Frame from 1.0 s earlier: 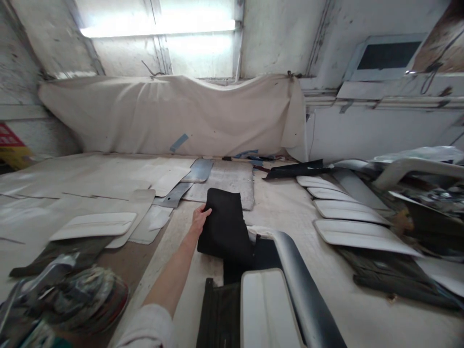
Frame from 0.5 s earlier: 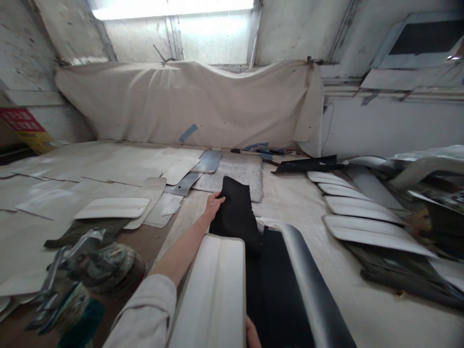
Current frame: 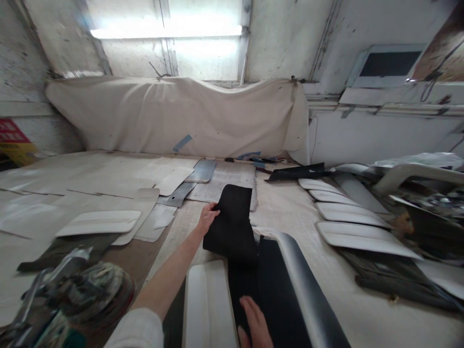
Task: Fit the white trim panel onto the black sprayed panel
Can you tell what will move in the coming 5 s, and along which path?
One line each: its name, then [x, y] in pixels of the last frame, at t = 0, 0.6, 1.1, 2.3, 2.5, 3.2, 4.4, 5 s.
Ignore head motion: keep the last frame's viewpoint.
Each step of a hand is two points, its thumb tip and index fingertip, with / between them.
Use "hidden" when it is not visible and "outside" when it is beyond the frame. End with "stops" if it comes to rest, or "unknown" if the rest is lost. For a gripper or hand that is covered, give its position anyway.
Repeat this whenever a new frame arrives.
black sprayed flexible panel with slot: [254, 259] [256, 265] [255, 270] [259, 298] [271, 319] [266, 314] [243, 222] [245, 225]
white trim panel with olive fabric: [208, 307] [206, 304] [206, 304] [206, 304] [206, 304] outside [278, 299] [277, 300]
left hand: [222, 212]/[223, 207] [221, 249]/[230, 247] [237, 224]/[235, 223] [224, 201]/[227, 200] [249, 244]/[253, 228] [213, 186]/[215, 182] [209, 160]/[209, 159] [213, 165]/[214, 163]
right hand: [251, 311]/[247, 288] [272, 237]/[262, 230] [277, 264]/[263, 264] [308, 318]/[283, 309] [291, 271]/[276, 276] outside [297, 311]/[292, 310] [299, 310]/[290, 295]

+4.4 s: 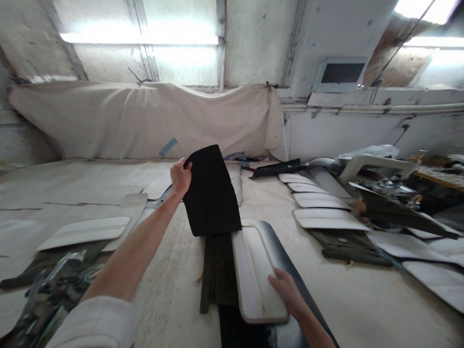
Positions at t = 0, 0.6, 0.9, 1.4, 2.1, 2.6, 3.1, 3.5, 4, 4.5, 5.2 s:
black sprayed flexible panel with slot: [223, 213] [224, 215] [224, 215] [225, 214] [224, 214] [220, 214] [216, 212] [216, 222] [236, 321] [239, 328] [242, 328]
white trim panel with olive fabric: [256, 274] [256, 275] [260, 273] [259, 273] [260, 273] [258, 275] [258, 271] [266, 275] [261, 276] [261, 272] [257, 274]
left hand: [191, 163]/[191, 162] [195, 167]/[196, 166] [197, 167]/[197, 167] [199, 170]/[199, 169] [197, 170]/[198, 169] [187, 170]/[188, 169] [176, 171]/[177, 170] [175, 186]/[176, 188] outside outside outside
right hand: [268, 277]/[266, 279] [271, 277]/[265, 269] [276, 279]/[271, 273] [278, 278]/[278, 275] [277, 277]/[280, 281] [276, 277]/[275, 276] [250, 272]/[245, 275] [276, 269]/[272, 277] [267, 272]/[263, 276] [253, 278]/[252, 279] [254, 291]/[253, 279]

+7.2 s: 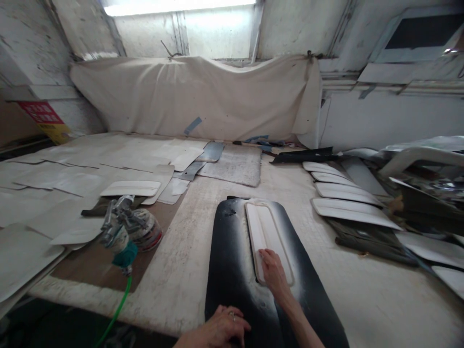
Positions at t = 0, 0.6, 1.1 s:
left hand: outside [257, 332]/[263, 296] [263, 326]/[267, 297]
right hand: [266, 259]/[259, 251] [272, 256]/[268, 256] [259, 261]/[253, 261]

